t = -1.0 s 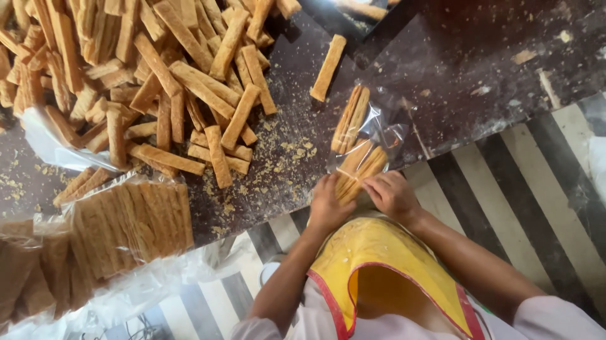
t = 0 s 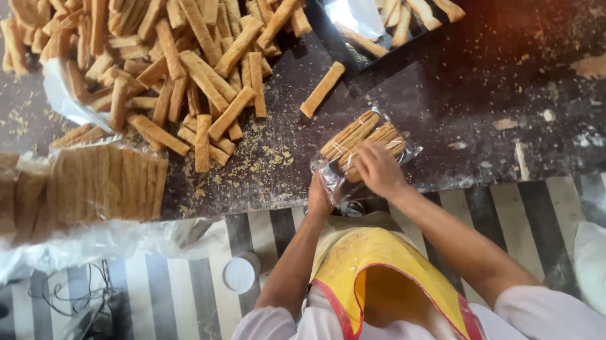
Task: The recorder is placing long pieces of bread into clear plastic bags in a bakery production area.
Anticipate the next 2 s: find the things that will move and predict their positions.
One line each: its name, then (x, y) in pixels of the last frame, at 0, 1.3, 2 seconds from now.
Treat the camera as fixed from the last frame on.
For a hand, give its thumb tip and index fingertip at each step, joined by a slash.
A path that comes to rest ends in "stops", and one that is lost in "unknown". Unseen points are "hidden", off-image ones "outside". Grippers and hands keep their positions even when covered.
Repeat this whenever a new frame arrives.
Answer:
long golden breadstick: (322, 90) (322, 90) (280, 163)
left hand: (326, 170)/(329, 163) (320, 157)/(327, 153) (278, 185)/(276, 173)
right hand: (353, 164)/(353, 152) (357, 143)/(358, 131) (354, 143)/(351, 129)

